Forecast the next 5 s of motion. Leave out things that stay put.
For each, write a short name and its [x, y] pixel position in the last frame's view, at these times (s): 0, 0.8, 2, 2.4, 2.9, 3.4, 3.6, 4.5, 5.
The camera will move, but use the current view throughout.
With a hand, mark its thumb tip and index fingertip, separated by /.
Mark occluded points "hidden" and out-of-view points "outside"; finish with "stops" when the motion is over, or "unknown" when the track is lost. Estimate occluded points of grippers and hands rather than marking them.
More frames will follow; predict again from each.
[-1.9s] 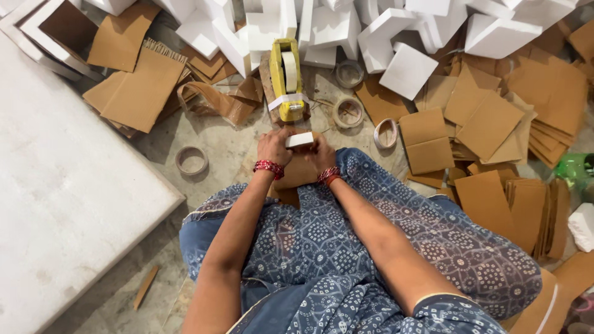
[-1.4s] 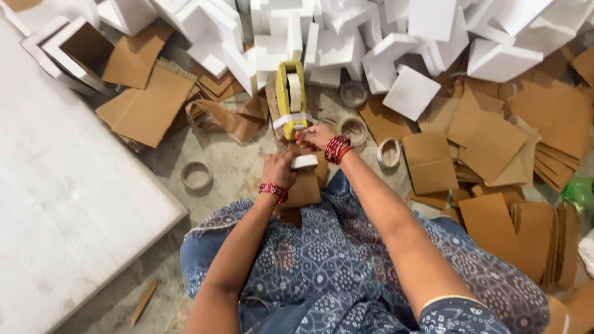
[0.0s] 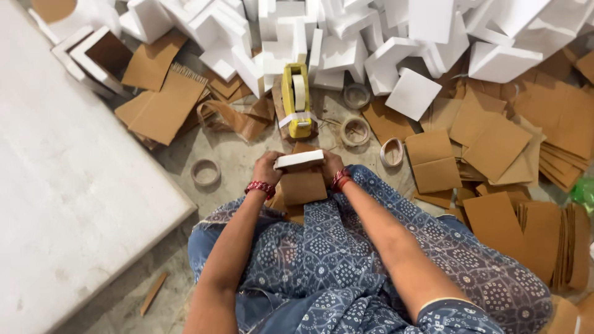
white foam corner with cardboard lining: [301, 172] [304, 169] [313, 168] [309, 171] [308, 171] [311, 171] [313, 170] [310, 174] [312, 155]
left hand: [284, 169]/[285, 155] [303, 165]/[298, 150] [302, 167]/[296, 158] [289, 165]/[296, 155] [295, 163]/[297, 152] [296, 164]/[287, 147] [295, 167]/[295, 142] [298, 163]/[298, 151] [308, 162]/[298, 149]
right hand: [312, 167]/[314, 151] [308, 152]/[308, 154] [310, 163]/[308, 166] [296, 130]/[296, 134] [297, 130]/[298, 133] [305, 151]/[307, 149] [308, 148]/[308, 146] [299, 164]/[295, 146] [322, 160]/[328, 141]

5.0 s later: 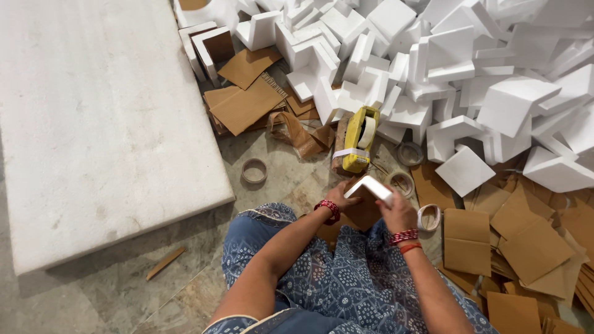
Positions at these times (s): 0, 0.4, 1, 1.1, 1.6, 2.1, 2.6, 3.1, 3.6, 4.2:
white foam corner with cardboard lining: [367, 197] [367, 204] [368, 205] [369, 209] [367, 209] [370, 194] [368, 202] [357, 203] [361, 214] [361, 229]
left hand: [360, 201]/[353, 187] [346, 200]/[348, 190] [354, 199]/[356, 191] [353, 200]/[357, 192] [352, 204]/[359, 192] [355, 195]/[360, 181] [351, 199]/[358, 183] [348, 204]/[358, 192] [344, 209]/[352, 195] [357, 227]/[363, 222]
right hand: [376, 204]/[387, 189] [378, 207]/[389, 180] [367, 156]/[370, 164] [367, 158]/[370, 167] [376, 185]/[374, 187] [371, 210]/[372, 205] [353, 202]/[356, 203] [358, 201]/[358, 202] [354, 177]/[359, 182] [362, 205]/[362, 202]

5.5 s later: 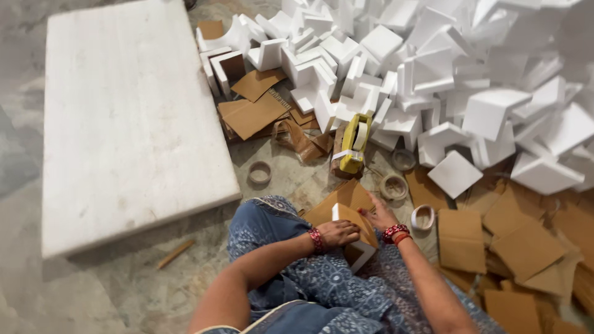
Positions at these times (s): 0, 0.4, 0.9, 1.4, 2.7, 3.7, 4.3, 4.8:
white foam corner with cardboard lining: [355, 237] [351, 230] [349, 212] [367, 176] hidden hidden hidden hidden
white foam corner piece: [441, 141] [441, 141] [441, 141] [441, 141] [441, 141] [422, 208] [404, 246] [400, 246]
left hand: [348, 240]/[355, 236] [344, 231]/[354, 225] [345, 216]/[349, 200] [299, 169]/[306, 162] [334, 212]/[334, 199] [336, 215]/[332, 207] [336, 223]/[337, 210] [341, 228]/[347, 217]
right hand: [356, 210]/[366, 191] [361, 200]/[369, 191] [354, 213]/[351, 199] [382, 178]/[391, 160] [419, 150]/[417, 136] [430, 189]/[437, 180] [411, 236]/[422, 223] [408, 235]/[418, 221]

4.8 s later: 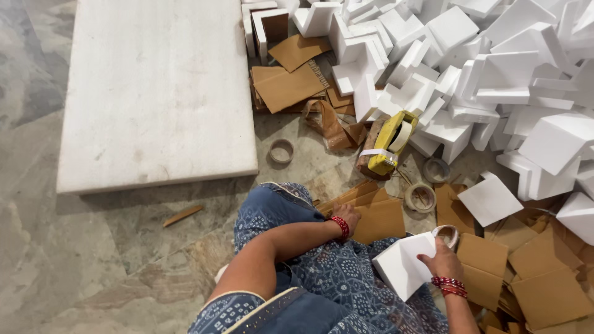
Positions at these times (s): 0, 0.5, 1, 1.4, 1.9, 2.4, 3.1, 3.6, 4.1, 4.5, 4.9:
white foam corner piece: [407, 263] [406, 265] [410, 264] [406, 259] [416, 233] [359, 234] [365, 229] [355, 223] [351, 211] [356, 211] [353, 214]
long brown cardboard strip: [376, 219] [376, 221] [375, 215] [367, 192] [351, 206] [358, 199] [365, 190] [362, 186] [370, 184] [370, 184] [370, 188]
left hand: [348, 228]/[358, 219] [353, 235]/[359, 223] [353, 214]/[357, 205] [352, 206]/[350, 197] [339, 219]/[333, 211] [344, 199]/[335, 188] [345, 178]/[351, 167] [343, 178]/[348, 170] [349, 191]/[359, 185] [352, 198]/[360, 186] [353, 201]/[362, 189]
right hand: [418, 256]/[433, 244] [417, 257]/[433, 245] [421, 256]/[438, 244] [420, 254]/[434, 241] [438, 239]/[454, 231] [378, 226]/[366, 218] [386, 235]/[375, 220] [374, 212]/[364, 206] [366, 194]/[369, 182] [374, 198]/[380, 176] [370, 206]/[378, 192]

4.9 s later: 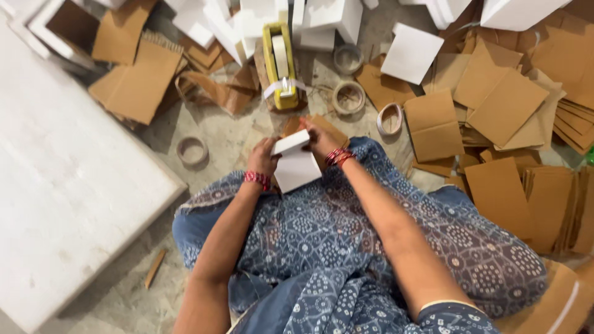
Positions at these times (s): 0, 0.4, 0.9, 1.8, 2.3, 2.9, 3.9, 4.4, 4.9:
white foam corner piece: [295, 161] [299, 163] [302, 166] [296, 161] [286, 176] [303, 144] [307, 141] [302, 136] [291, 141]
creased brown cardboard rectangle: [433, 126] [433, 126] [434, 107] [435, 114] [313, 156] [310, 166] [304, 165] [301, 162] [295, 165]
left hand: [280, 155]/[280, 139] [287, 154]/[288, 137] [286, 159]/[282, 143] [283, 148]/[284, 136] [292, 141]/[290, 127] [301, 147]/[295, 133] [284, 144]/[285, 134] [280, 143]/[283, 131] [280, 150]/[280, 132]
right hand: [304, 142]/[301, 126] [301, 150]/[302, 137] [443, 110]/[455, 102] [425, 73]/[444, 74] [319, 157]/[318, 151] [307, 154]/[307, 145] [303, 151]/[315, 145] [315, 146]/[318, 128] [306, 143]/[297, 128]

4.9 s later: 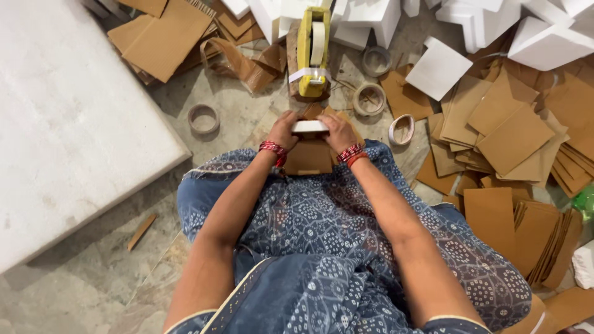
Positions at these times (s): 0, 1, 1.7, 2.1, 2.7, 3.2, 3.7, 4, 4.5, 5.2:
white foam corner piece: [310, 129] [315, 127] [314, 126] [313, 129] [316, 132] [322, 124] [323, 124] [322, 119] [318, 119] [335, 125]
creased brown cardboard rectangle: [309, 154] [306, 153] [307, 152] [305, 155] [311, 158] [312, 151] [313, 152] [312, 149] [311, 150] [326, 154]
left hand: [298, 137]/[302, 118] [304, 130]/[309, 120] [301, 131]/[309, 118] [299, 132]/[309, 120] [306, 135]/[313, 122] [305, 128]/[310, 119] [310, 125]/[314, 114] [313, 123]/[312, 113] [297, 120]/[303, 105] [317, 129]/[318, 113]
right hand: [325, 134]/[318, 118] [319, 76]/[322, 82] [322, 146]/[323, 148] [321, 139]/[328, 136] [325, 92]/[322, 96] [318, 123]/[320, 121] [326, 103]/[325, 91] [323, 123]/[326, 99] [312, 132]/[325, 114] [330, 75]/[329, 74]

